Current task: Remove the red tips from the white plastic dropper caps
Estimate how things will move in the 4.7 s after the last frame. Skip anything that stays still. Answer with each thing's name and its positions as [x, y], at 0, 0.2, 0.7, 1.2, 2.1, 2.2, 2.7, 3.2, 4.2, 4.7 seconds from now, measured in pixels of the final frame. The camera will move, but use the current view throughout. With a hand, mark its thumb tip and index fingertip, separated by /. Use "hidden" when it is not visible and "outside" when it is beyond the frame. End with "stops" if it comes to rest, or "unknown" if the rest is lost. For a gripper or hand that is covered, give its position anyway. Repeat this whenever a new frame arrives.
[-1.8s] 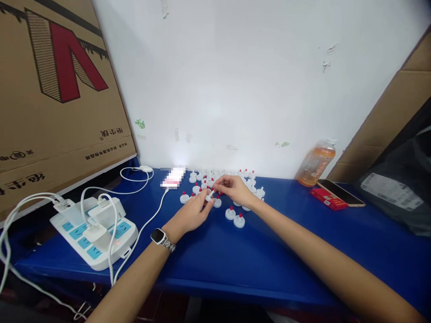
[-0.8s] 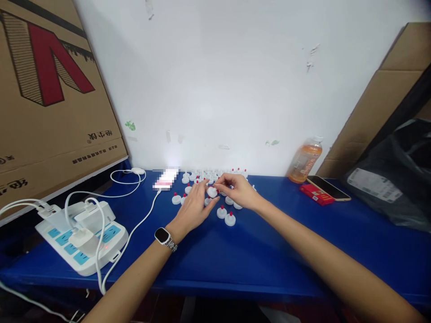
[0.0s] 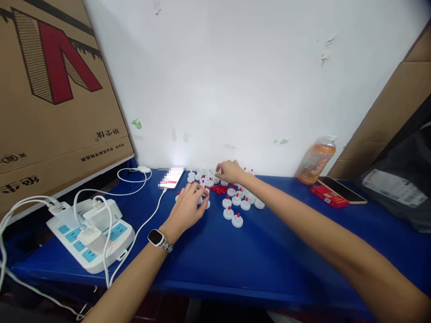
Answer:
white plastic dropper cap: hidden [216, 177] [208, 193] [209, 196] [213, 198] [212, 199] hidden hidden hidden hidden
white plastic dropper cap: hidden hidden hidden hidden hidden hidden hidden [209, 177] [205, 193] [207, 192]
small red tip: hidden hidden hidden hidden hidden hidden hidden hidden [215, 192] [209, 184]
left hand: [208, 197]/[210, 197] [210, 197]/[210, 195] [212, 197]/[211, 191] [213, 199]/[212, 195] [217, 201]/[215, 199] [217, 201]/[216, 198] [209, 199]/[210, 194] [207, 198]/[208, 199] [209, 194]/[209, 194] [211, 195]/[208, 196]
right hand: [217, 175]/[218, 174] [216, 173]/[216, 175] [217, 183]/[217, 185] [221, 192]/[223, 193] [216, 189]/[222, 195] [214, 189]/[222, 196] [220, 174]/[219, 175] [209, 173]/[210, 173] [218, 198]/[219, 200] [208, 182]/[209, 184]

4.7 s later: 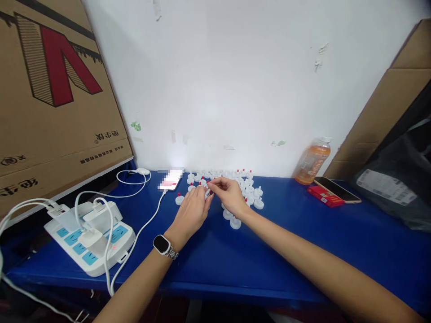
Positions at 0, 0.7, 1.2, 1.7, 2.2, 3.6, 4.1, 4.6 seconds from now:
white plastic dropper cap: hidden hidden hidden [197, 178] [201, 187] [207, 196] stops
left hand: [211, 196]/[208, 196] [211, 193]/[206, 179] [205, 202]/[203, 205] [204, 197]/[201, 201] [204, 191]/[202, 181] [212, 199]/[211, 196] stops
right hand: [208, 183]/[209, 185] [205, 182]/[212, 186] [208, 174]/[207, 175] [197, 175]/[200, 174] [203, 179]/[204, 182] [220, 185]/[221, 187] [220, 192]/[223, 193] [220, 187]/[222, 190]

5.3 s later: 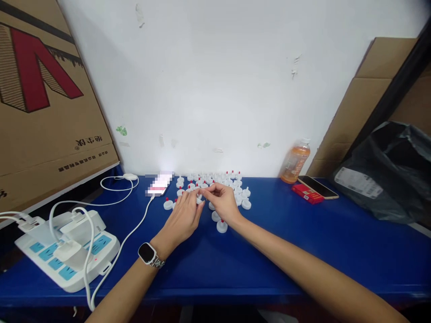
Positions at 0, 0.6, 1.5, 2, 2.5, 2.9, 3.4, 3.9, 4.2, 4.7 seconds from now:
white plastic dropper cap: hidden hidden [190, 180] [190, 182] [199, 209] [201, 210] [197, 205] stops
left hand: [203, 203]/[203, 191] [201, 204]/[195, 182] [188, 202]/[191, 198] [191, 197]/[189, 185] [203, 212]/[203, 209] [203, 214]/[205, 211] [201, 209]/[202, 203] stops
right hand: [201, 189]/[204, 193] [201, 188]/[203, 188] [191, 175]/[192, 171] [193, 175]/[194, 179] [207, 190]/[208, 192] [206, 193]/[206, 194] [203, 191]/[204, 191] [202, 195]/[209, 200] [202, 195]/[204, 200] [198, 196]/[202, 200]

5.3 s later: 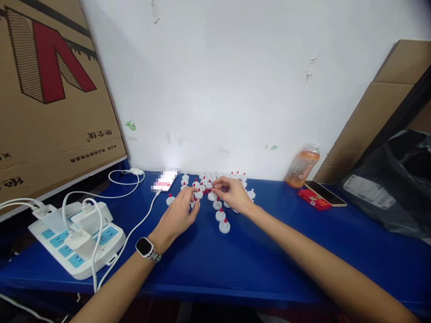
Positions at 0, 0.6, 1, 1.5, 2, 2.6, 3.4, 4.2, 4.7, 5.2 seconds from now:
white plastic dropper cap: [212, 196] [197, 202] [197, 202] [197, 202] hidden hidden hidden hidden hidden hidden
white plastic dropper cap: [185, 183] [185, 183] [185, 183] [186, 178] [204, 202] [204, 201] [206, 205] [206, 201] hidden hidden
small red tip: [213, 189] [204, 195] [199, 197] [199, 197] hidden hidden hidden hidden hidden hidden
small red tip: hidden hidden hidden hidden hidden [214, 187] [213, 197] [209, 194] hidden hidden
left hand: [201, 200]/[202, 193] [185, 192]/[185, 196] [183, 193]/[183, 197] [185, 193]/[185, 194] [209, 206]/[208, 203] [209, 205]/[204, 209] [211, 207]/[211, 205] [211, 205]/[212, 197] [205, 208]/[199, 216] [200, 207]/[196, 214]
right hand: [214, 190]/[213, 188] [205, 192]/[206, 194] [196, 183]/[195, 185] [189, 174]/[189, 175] [212, 187]/[213, 189] [214, 187]/[214, 187] [213, 198]/[216, 196] [209, 195]/[213, 199] [202, 169]/[201, 170] [184, 174]/[186, 171]

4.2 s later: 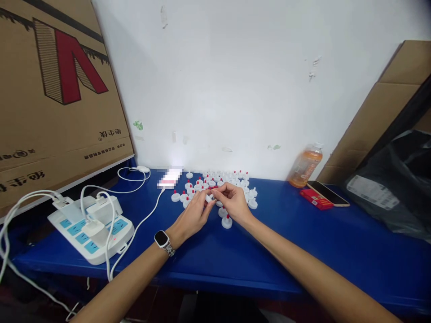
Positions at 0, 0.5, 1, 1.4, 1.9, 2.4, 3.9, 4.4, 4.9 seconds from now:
white plastic dropper cap: [190, 175] [190, 175] [190, 175] [191, 173] [205, 199] [207, 201] [209, 196] [210, 198] [211, 201]
left hand: [213, 202]/[215, 194] [208, 204]/[202, 212] [203, 204]/[199, 209] [192, 189]/[190, 187] [209, 202]/[208, 198] [209, 205]/[209, 202] [211, 201]/[212, 185] [201, 199]/[206, 201] [195, 197]/[200, 198]
right hand: [212, 192]/[216, 196] [205, 168]/[204, 168] [188, 173]/[190, 169] [194, 169]/[194, 170] [214, 185]/[217, 188] [211, 188]/[212, 190] [216, 188]/[218, 193] [213, 195]/[211, 197] [200, 167]/[201, 167]

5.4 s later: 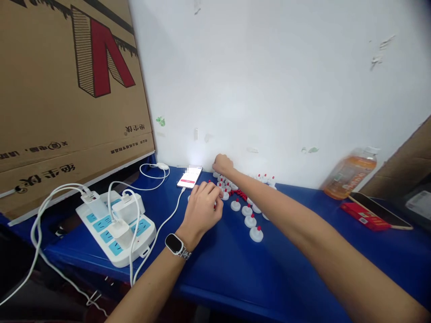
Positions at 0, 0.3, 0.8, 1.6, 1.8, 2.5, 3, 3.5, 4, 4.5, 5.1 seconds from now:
white plastic dropper cap: hidden hidden hidden [226, 192] [228, 196] [229, 201] [244, 211] [244, 211] [239, 188] [231, 204] [232, 204]
small red tip: hidden hidden hidden hidden hidden [238, 187] [251, 204] [250, 204] [243, 183] [232, 197] [233, 197]
left hand: [217, 197]/[222, 200] [216, 195]/[220, 199] [215, 196]/[219, 200] [230, 196]/[227, 184] [231, 202]/[230, 194] [233, 205]/[232, 200] [245, 216]/[245, 211] [248, 216]/[247, 210] [228, 207]/[228, 202] [221, 203]/[222, 201] [224, 203]/[224, 204]
right hand: [216, 167]/[216, 165] [221, 168]/[222, 167] [218, 168]/[220, 166] [227, 184]/[228, 188] [238, 186]/[237, 191] [239, 188]/[237, 187] [252, 205]/[250, 205] [250, 205]/[252, 207] [242, 185]/[243, 188] [236, 200]/[234, 202] [231, 171]/[231, 171]

